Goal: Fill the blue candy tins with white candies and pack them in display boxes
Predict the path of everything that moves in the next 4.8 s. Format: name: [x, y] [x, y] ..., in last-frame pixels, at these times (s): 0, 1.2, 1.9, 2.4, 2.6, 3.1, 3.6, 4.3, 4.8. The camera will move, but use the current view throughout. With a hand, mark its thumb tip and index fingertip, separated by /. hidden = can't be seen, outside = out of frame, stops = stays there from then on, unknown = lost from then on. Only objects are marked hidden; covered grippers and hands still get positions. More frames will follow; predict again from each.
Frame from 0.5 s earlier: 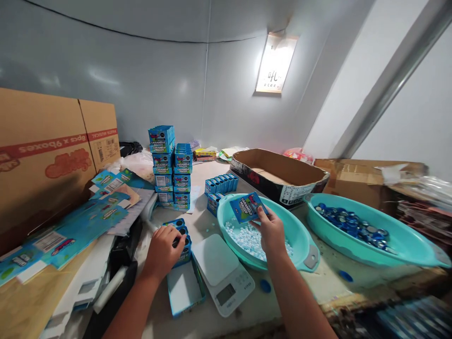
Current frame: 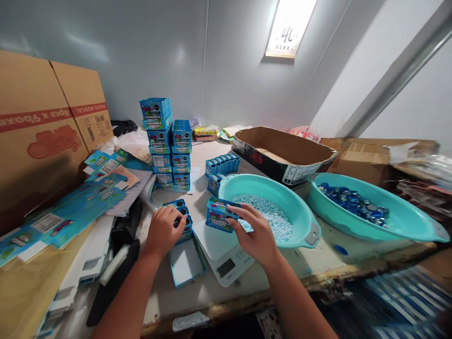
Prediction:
blue candy tin: [222, 215] [216, 226] stops
left hand: [184, 215]/[180, 222] [185, 216]/[181, 222] [183, 215]/[180, 222] [182, 212]/[182, 220] [184, 213]/[184, 220] [182, 212]/[181, 220] [182, 215]/[180, 222] [196, 218]/[206, 220] [217, 227]/[217, 212]

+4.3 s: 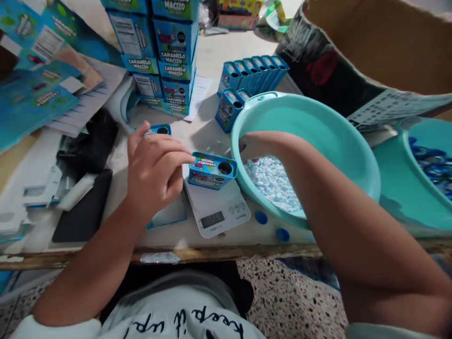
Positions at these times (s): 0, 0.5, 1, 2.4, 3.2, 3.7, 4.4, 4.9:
blue candy tin: [211, 171] [213, 170] [271, 135] [208, 165] [208, 165] [208, 165] [199, 168] [157, 192]
left hand: [176, 160]/[193, 164] [211, 177]/[217, 153] [289, 134]/[325, 97] [154, 150]/[149, 143] [164, 155]/[162, 151] [166, 164]/[169, 167] [140, 141]/[144, 141] [138, 142]/[142, 140]

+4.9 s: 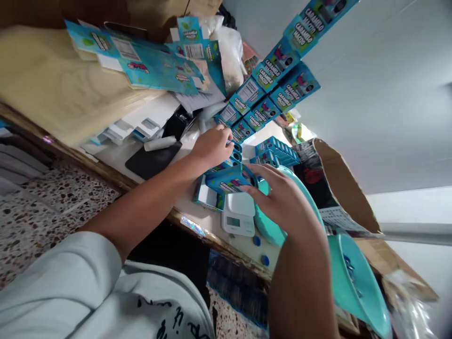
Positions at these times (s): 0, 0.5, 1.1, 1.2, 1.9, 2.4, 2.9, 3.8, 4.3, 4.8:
blue candy tin: [230, 180] [219, 179] [217, 173] [219, 176] [231, 177] stops
blue candy tin: [258, 161] [258, 161] [258, 161] [258, 161] [263, 161] [278, 135] [256, 187] stops
left hand: [229, 141]/[228, 141] [231, 136]/[227, 145] [224, 123]/[225, 139] [229, 126]/[227, 140] [230, 134]/[231, 136] [238, 135]/[234, 136] [252, 178]/[253, 174] [241, 180]/[247, 175] [246, 177]/[246, 172] [246, 173]/[251, 164]
right hand: [240, 182]/[237, 165] [225, 187]/[224, 162] [210, 189]/[223, 155] [217, 192]/[227, 157] [274, 153]/[274, 151] [294, 136]/[295, 122] [273, 183]/[264, 167] [264, 190]/[265, 192] [255, 190]/[261, 190] [264, 210]/[255, 199]

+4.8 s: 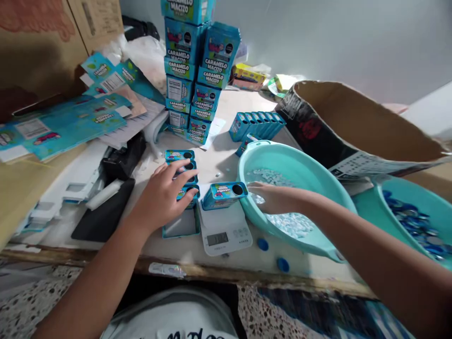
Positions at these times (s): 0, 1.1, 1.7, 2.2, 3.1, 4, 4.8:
left hand: [192, 188]/[196, 174] [192, 186]/[196, 186] [184, 181]/[189, 178] [185, 183]/[190, 180] [184, 184]/[189, 180] [187, 185]/[191, 183] [186, 185]/[191, 184]
right hand: [257, 205]/[243, 196] [255, 182]/[249, 177] [257, 181]/[251, 179] [249, 184]/[243, 188] [237, 170]/[231, 171] [233, 179]/[229, 173] [230, 187]/[223, 187]

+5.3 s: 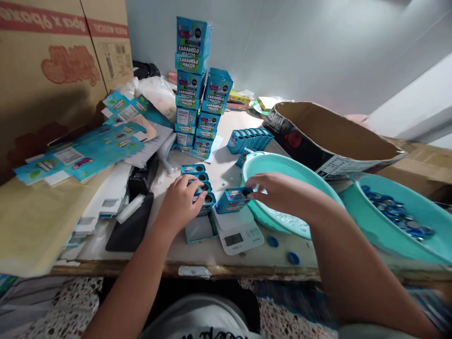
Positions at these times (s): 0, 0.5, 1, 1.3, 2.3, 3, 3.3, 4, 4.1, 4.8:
right hand: [250, 189]/[246, 190] [254, 166]/[261, 174] [248, 201]/[252, 203] [257, 198]/[257, 200] [256, 193]/[252, 192] [269, 210]/[270, 210] [266, 185]/[267, 190] [270, 186]/[263, 186] [274, 202]/[270, 196] [274, 199]/[270, 202]

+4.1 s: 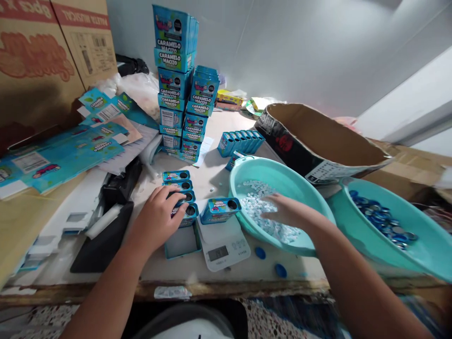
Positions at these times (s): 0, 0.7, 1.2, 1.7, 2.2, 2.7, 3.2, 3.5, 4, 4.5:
right hand: [262, 209]/[258, 202] [260, 207]/[256, 211] [245, 195]/[236, 191] [264, 220]/[261, 219] [256, 197]/[255, 199] [231, 195]/[229, 194] [251, 189]/[245, 189] [273, 207]/[270, 196] [257, 218]/[251, 211] [227, 219]/[220, 204]

